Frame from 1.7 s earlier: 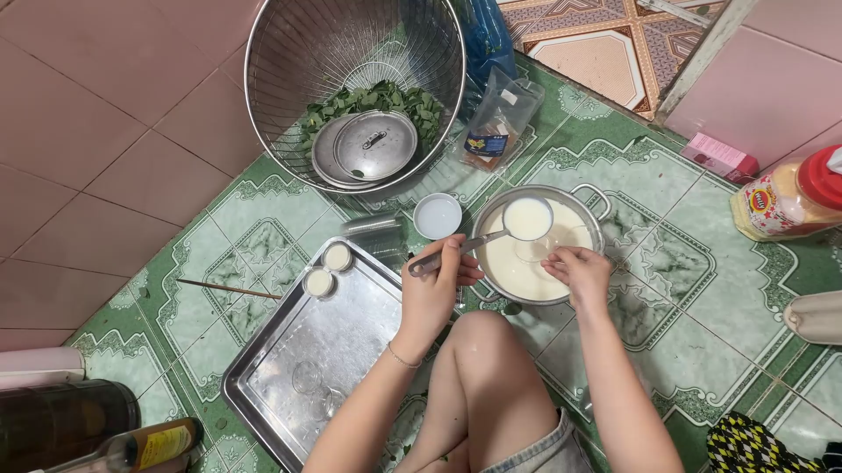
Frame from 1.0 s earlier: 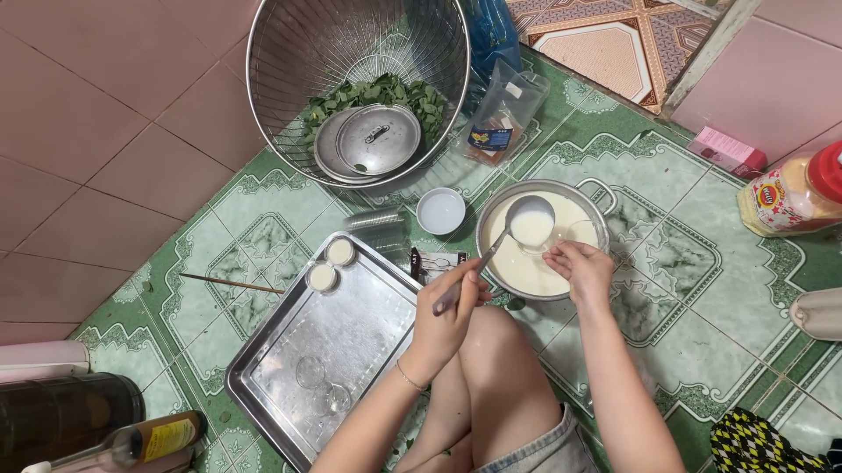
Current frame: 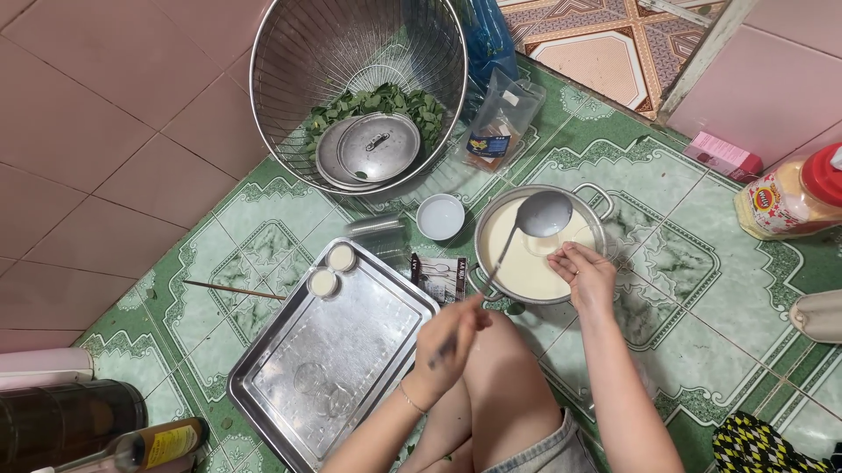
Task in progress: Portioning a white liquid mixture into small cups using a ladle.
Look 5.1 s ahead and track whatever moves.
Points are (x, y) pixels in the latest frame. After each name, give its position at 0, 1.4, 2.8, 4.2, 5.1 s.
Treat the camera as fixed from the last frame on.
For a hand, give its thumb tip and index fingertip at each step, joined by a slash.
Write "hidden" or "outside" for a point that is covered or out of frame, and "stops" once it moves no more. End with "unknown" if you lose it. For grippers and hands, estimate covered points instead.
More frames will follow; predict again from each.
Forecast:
metal ladle: (514, 236) (509, 248) (527, 242) (509, 263) (518, 280)
small clear cup with hinged lid: (542, 243) (588, 256) (560, 248) (579, 249) (532, 262)
left hand: (473, 316)/(478, 296) (468, 261)/(479, 258) (491, 306)/(498, 289) (508, 343)/(525, 314) (499, 241)/(525, 245)
right hand: (570, 247)/(565, 244) (617, 267)/(612, 262) (591, 254)/(585, 250) (616, 260)/(609, 255) (576, 266)/(567, 262)

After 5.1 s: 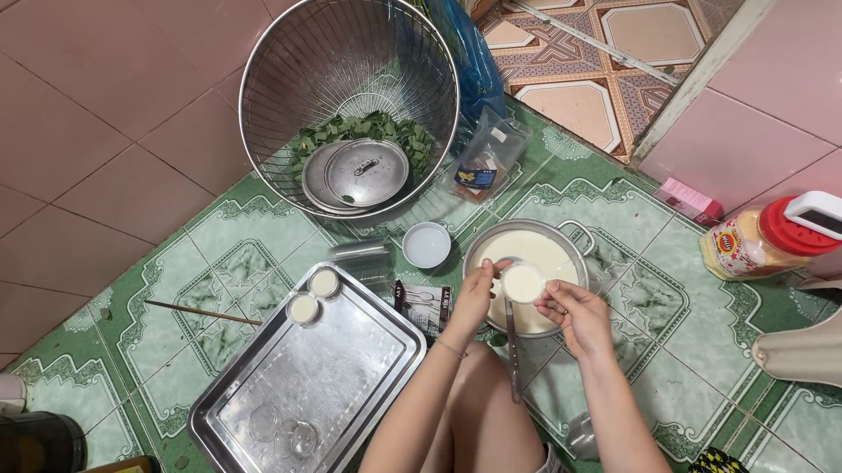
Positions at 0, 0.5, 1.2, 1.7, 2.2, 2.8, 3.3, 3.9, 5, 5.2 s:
metal ladle: (508, 309) (508, 309) (508, 309) (508, 309) (508, 309) (508, 309) (508, 309) (508, 309) (497, 266) (496, 275)
small clear cup with hinged lid: (522, 282) (508, 287) (472, 312) (411, 345) (366, 343) (353, 348) stops
small clear cup with hinged lid: (300, 438) (300, 438) (300, 438) (300, 438) (300, 438) (298, 446) (296, 454) (541, 382) (594, 368) (600, 368)
left hand: (487, 261)/(511, 266) (488, 263)/(501, 267) (437, 310)/(449, 298) (406, 351)/(410, 334) (369, 347)/(370, 336) (334, 362)/(329, 354) (314, 450)/(312, 445) (460, 402)/(471, 381) (493, 337)/(490, 314) (490, 326)/(487, 309)
right hand: (557, 288)/(549, 284) (542, 291)/(534, 288) (512, 306)/(503, 303) (455, 323)/(448, 323) (404, 325)/(401, 326) (401, 332)/(398, 334) (416, 364)/(406, 370) (584, 392)/(534, 366) (622, 359)/(586, 343) (624, 352)/(579, 347)

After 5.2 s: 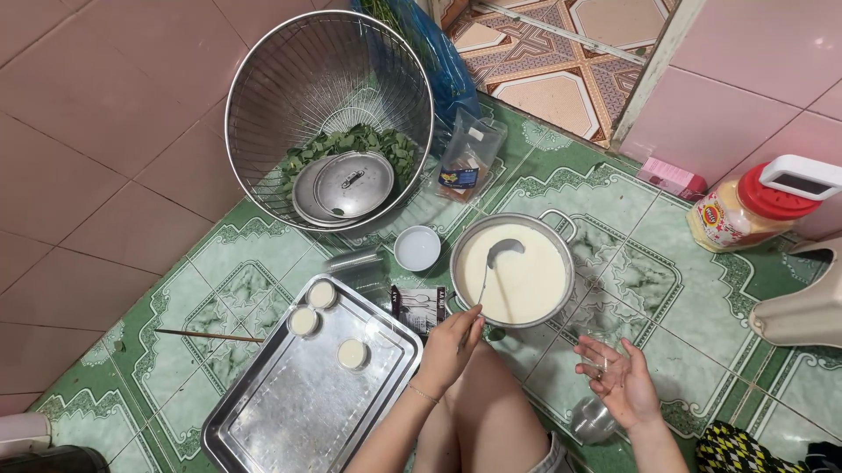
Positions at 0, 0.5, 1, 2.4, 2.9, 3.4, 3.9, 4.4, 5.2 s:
metal ladle: (485, 273) (486, 280) (484, 280) (487, 275) (499, 275) (502, 275) (504, 273) (505, 269) (489, 281)
small clear cup with hinged lid: (600, 357) (590, 350) (597, 334) (564, 291) (535, 281) (535, 279) (537, 279) (539, 279) (570, 283)
left hand: (484, 324)/(480, 307) (455, 293)/(464, 292) (447, 282)/(460, 284) (436, 287)/(450, 284) (447, 298)/(462, 291) (460, 319)/(470, 307) (485, 371)/(484, 346) (451, 344)/(464, 327) (469, 314)/(473, 305)
right hand: (624, 339)/(579, 338) (604, 343)/(586, 328) (612, 325)/(604, 316) (589, 293)/(589, 284) (558, 285)/(557, 277) (561, 282)/(559, 275) (562, 282)/(560, 275) (564, 283)/(563, 277) (596, 291)/(595, 283)

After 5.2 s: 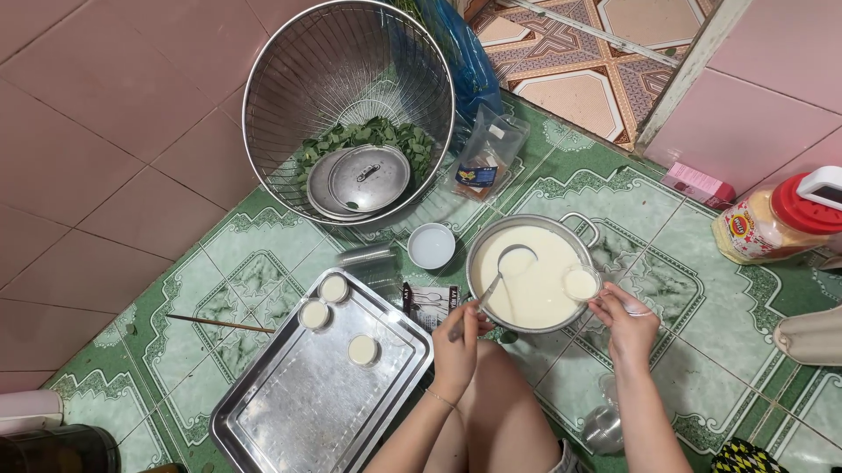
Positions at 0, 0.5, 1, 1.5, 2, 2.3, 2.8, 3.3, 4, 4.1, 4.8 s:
metal ladle: (499, 279) (493, 269) (505, 268) (525, 272) (524, 270) (522, 265) (538, 253) (525, 260) (513, 286) (518, 287) (524, 316)
small clear cup with hinged lid: (580, 284) (577, 284) (565, 284) (553, 278) (555, 274) (554, 273) (555, 271) (557, 273) (573, 278) (571, 280) (533, 291)
left hand: (477, 311)/(481, 303) (466, 291)/(472, 287) (447, 284)/(464, 283) (474, 295)/(488, 291) (485, 310)/(494, 302) (490, 325)/(495, 311) (520, 361)/(518, 337) (452, 315)/(470, 307) (515, 370)/(525, 343) (514, 371)/(527, 347) (505, 274)/(501, 248)
right hand: (607, 293)/(606, 284) (601, 293)/(604, 284) (589, 291)/(591, 282) (576, 287)/(576, 278) (580, 281)/(580, 272) (579, 281)/(578, 273) (578, 281)/(579, 272) (581, 283)/(581, 276) (603, 290)/(602, 280) (604, 291)/(602, 280) (568, 296)/(564, 285)

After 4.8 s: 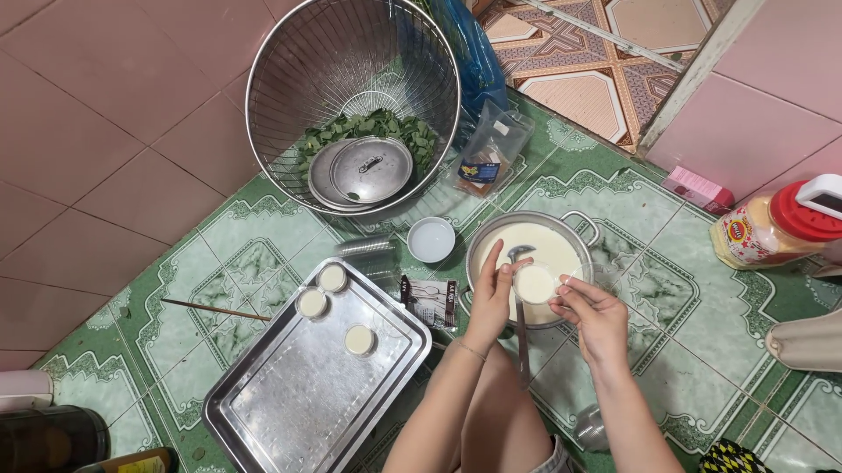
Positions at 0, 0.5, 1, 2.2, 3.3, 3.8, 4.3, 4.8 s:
small clear cup with hinged lid: (534, 284) (526, 288) (488, 305) (314, 376) stops
stack of clear plastic cups: (591, 427) (591, 427) (591, 427) (591, 427) (625, 396) (636, 443) (481, 461) (487, 452)
left hand: (507, 266)/(503, 240) (506, 270)/(491, 248) (476, 335)/(452, 285) (331, 387)/(295, 355) (342, 386)/(294, 368) outside/(549, 435) (488, 457)/(498, 401) (476, 433)/(467, 427)
right hand: (567, 290)/(564, 280) (559, 293)/(556, 283) (521, 303)/(515, 292) (368, 364)/(366, 354) (584, 395)/(654, 414) (606, 455)/(652, 432) outside/(560, 405) (533, 458)/(505, 405)

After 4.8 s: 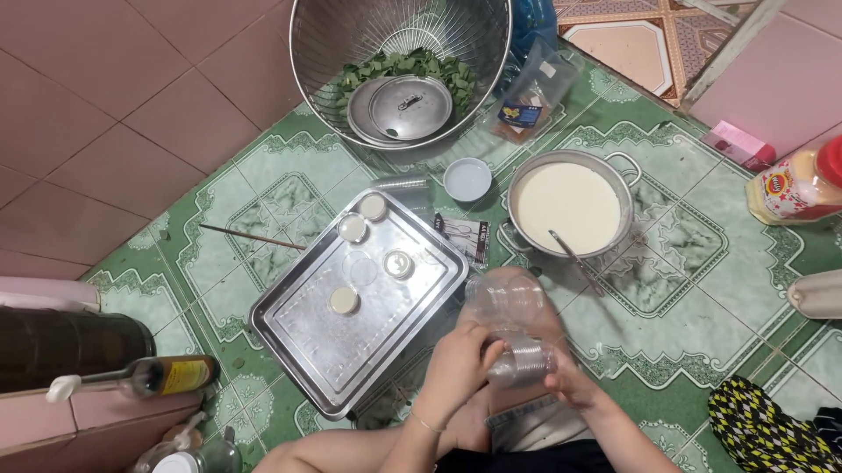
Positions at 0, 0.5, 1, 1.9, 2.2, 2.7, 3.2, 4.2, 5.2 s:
stack of clear plastic cups: (518, 352) (516, 336) (520, 339) (511, 343) (493, 343) (469, 349) (458, 358) (488, 341) (486, 342)
small clear cup with hinged lid: hidden hidden hidden (456, 340) (336, 361) (331, 373) stops
left hand: (503, 347)/(493, 343) (510, 366)/(504, 348) (506, 365)/(503, 358) (470, 364)/(475, 345) (345, 347)/(332, 334) (403, 354)/(388, 344) (464, 379)/(465, 373) (378, 339)/(377, 337) (374, 333)/(374, 329)
right hand: (550, 378)/(524, 337) (513, 372)/(519, 319) (510, 377)/(523, 320) (514, 374)/(525, 321) (507, 371)/(507, 317) (480, 377)/(484, 323) (475, 388)/(481, 330) (496, 360)/(504, 313) (494, 362)/(502, 316)

